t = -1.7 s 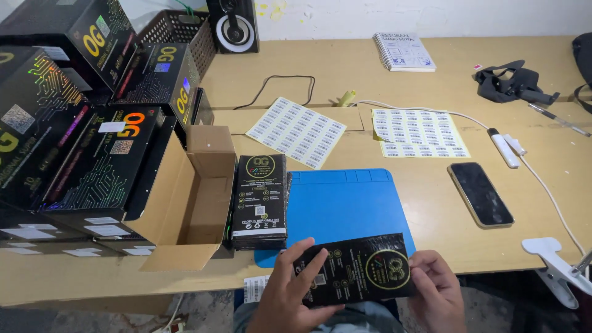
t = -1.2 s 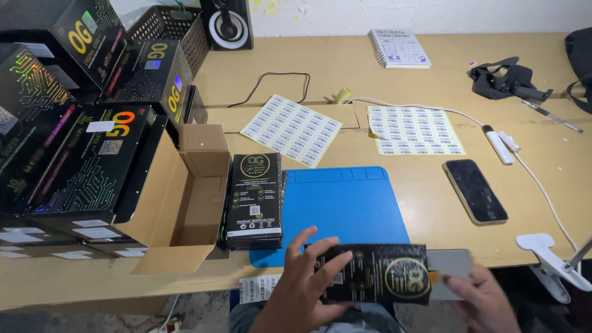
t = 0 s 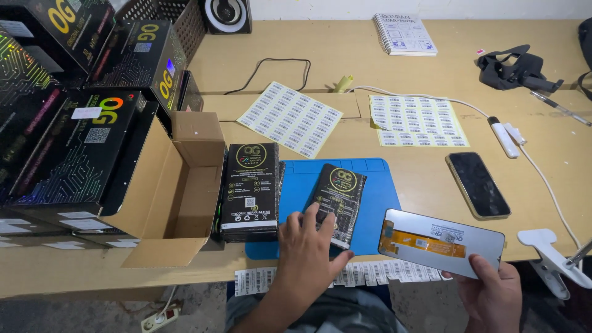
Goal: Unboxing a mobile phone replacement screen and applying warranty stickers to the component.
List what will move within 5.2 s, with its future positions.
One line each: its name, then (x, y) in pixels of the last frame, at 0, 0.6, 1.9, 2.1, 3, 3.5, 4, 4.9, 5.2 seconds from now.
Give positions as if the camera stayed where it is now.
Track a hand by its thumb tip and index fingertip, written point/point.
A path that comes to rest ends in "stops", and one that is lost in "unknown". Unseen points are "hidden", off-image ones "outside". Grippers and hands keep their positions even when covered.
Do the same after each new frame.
phone replacement screen with orange flex cable: (441, 244) (420, 257) (316, 208) (316, 209) (317, 212) (319, 212) (321, 211) (320, 207) (324, 212)
left hand: (352, 256)/(332, 219) (342, 260)/(337, 240) (320, 274)/(333, 213) (321, 270)/(331, 211) (322, 273)/(330, 212) (321, 274)/(327, 210) (321, 259)/(332, 206) (323, 262)/(334, 214) (332, 272)/(333, 217)
right hand: (476, 254)/(464, 255) (461, 252)/(451, 248) (369, 318)/(340, 291) (361, 312)/(334, 274) (365, 310)/(344, 272) (363, 308)/(343, 282) (355, 324)/(333, 297) (347, 307)/(343, 281) (347, 302)/(343, 276)

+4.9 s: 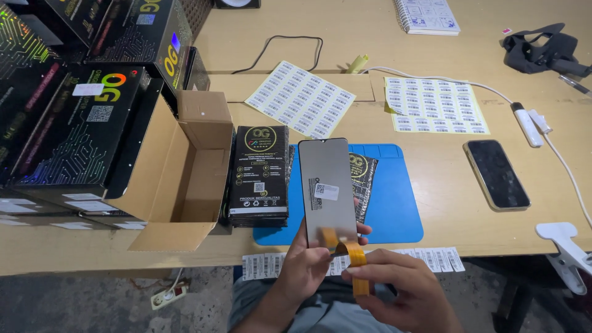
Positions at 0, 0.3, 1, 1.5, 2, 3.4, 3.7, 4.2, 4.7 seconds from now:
left hand: (330, 251)/(342, 202) (339, 262)/(342, 206) (338, 257)/(340, 210) (337, 250)/(335, 206) (330, 249)/(329, 209) (332, 240)/(327, 203) (341, 241)/(331, 203) (346, 244)/(341, 205) (328, 239)/(329, 205)
right hand: (353, 297)/(350, 272) (354, 293)/(350, 266) (355, 288)/(347, 262) (368, 268)/(355, 257) (380, 244)/(373, 235) (348, 256)/(343, 235) (338, 258)/(348, 231) (342, 256)/(351, 218) (364, 251)/(354, 243)

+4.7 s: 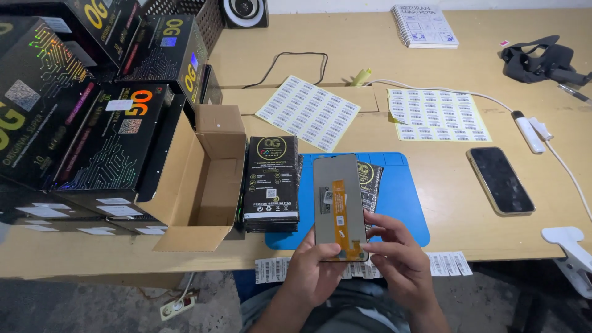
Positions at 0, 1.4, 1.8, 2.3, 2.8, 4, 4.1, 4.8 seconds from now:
phone replacement screen with orange flex cable: (339, 208) (386, 244) (354, 213) (366, 208) (361, 232) (386, 214) (386, 214) (372, 205)
left hand: (338, 243)/(339, 211) (366, 279)/(373, 221) (352, 252)/(329, 197) (369, 274)/(384, 260) (377, 289)/(389, 286) (340, 267)/(363, 259) (347, 263)/(362, 260) (338, 245)/(338, 239)
right hand: (374, 254)/(364, 246) (428, 220)/(391, 185) (381, 214)/(388, 171) (368, 217)/(365, 179) (365, 238)/(354, 191) (386, 217)/(395, 174) (387, 217)/(398, 174) (433, 198)/(428, 176)

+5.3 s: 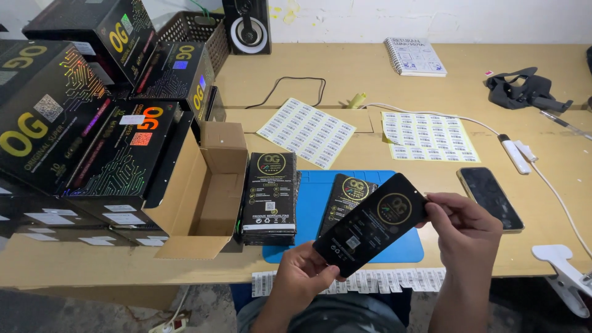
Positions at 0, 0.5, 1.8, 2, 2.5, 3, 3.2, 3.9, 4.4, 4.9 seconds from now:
phone replacement screen with orange flex cable: (372, 225) (371, 226) (335, 207) (333, 208) (335, 201) (335, 203) (339, 206) (361, 223) (371, 225) (373, 228)
left hand: (340, 269)/(340, 253) (343, 268)/(354, 256) (336, 245)/(339, 250) (330, 249)/(334, 253) (331, 249)/(337, 235) (331, 248)/(335, 231) (331, 251)/(331, 230) (336, 260)/(341, 242) (344, 265)/(348, 246) (343, 265)/(343, 242)
right hand: (430, 205)/(430, 196) (404, 195)/(403, 199) outside outside (435, 304)/(437, 308) (449, 275)/(449, 279) (447, 291)/(446, 289) (438, 202)/(442, 199) (351, 319)/(339, 262) (441, 225)/(437, 195)

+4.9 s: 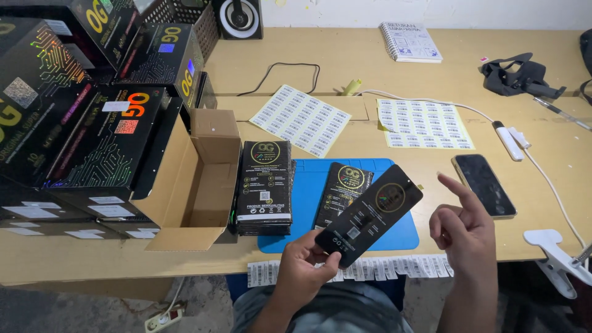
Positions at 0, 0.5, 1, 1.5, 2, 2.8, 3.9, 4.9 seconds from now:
phone replacement screen with orange flex cable: (369, 216) (373, 207) (359, 222) (355, 225) (356, 223) (343, 220) (365, 235) (320, 212)
left hand: (339, 254)/(339, 231) (350, 255)/(343, 223) (349, 250)/(344, 231) (332, 240)/(342, 244) (331, 242)/(348, 236) (342, 250)/(347, 237) (355, 263)/(362, 253) (330, 245)/(330, 229)
right hand: (437, 212)/(434, 183) (354, 258)/(352, 231) (347, 265)/(343, 249) (348, 269)/(339, 245) (355, 265)/(346, 241) (384, 241)/(348, 229) (393, 225)/(370, 213) (348, 257)/(344, 233)

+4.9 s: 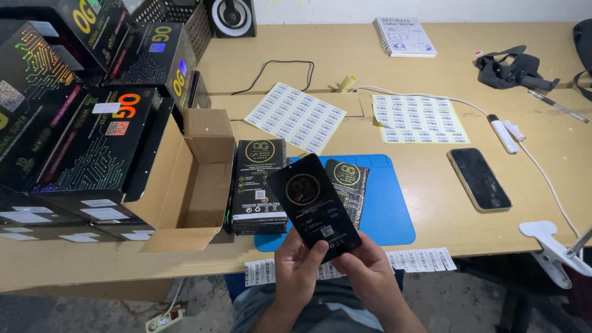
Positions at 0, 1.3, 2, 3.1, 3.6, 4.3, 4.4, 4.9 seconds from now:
phone replacement screen with orange flex cable: (314, 209) (316, 219) (333, 208) (353, 226) (353, 225) (352, 227) (350, 226) (347, 220)
left hand: (325, 242)/(324, 227) (328, 249)/(327, 249) (331, 242)/(331, 229) (350, 257)/(354, 241) (347, 256)/(352, 244) (347, 258)/(352, 246) (346, 257)/(351, 246) (345, 269)/(336, 215)
right hand: (344, 254)/(339, 230) (353, 250)/(346, 258) (367, 241)/(357, 222) (364, 241)/(354, 231) (390, 229)/(362, 228) (384, 231)/(354, 225) (373, 242)/(350, 227) (339, 262)/(344, 233)

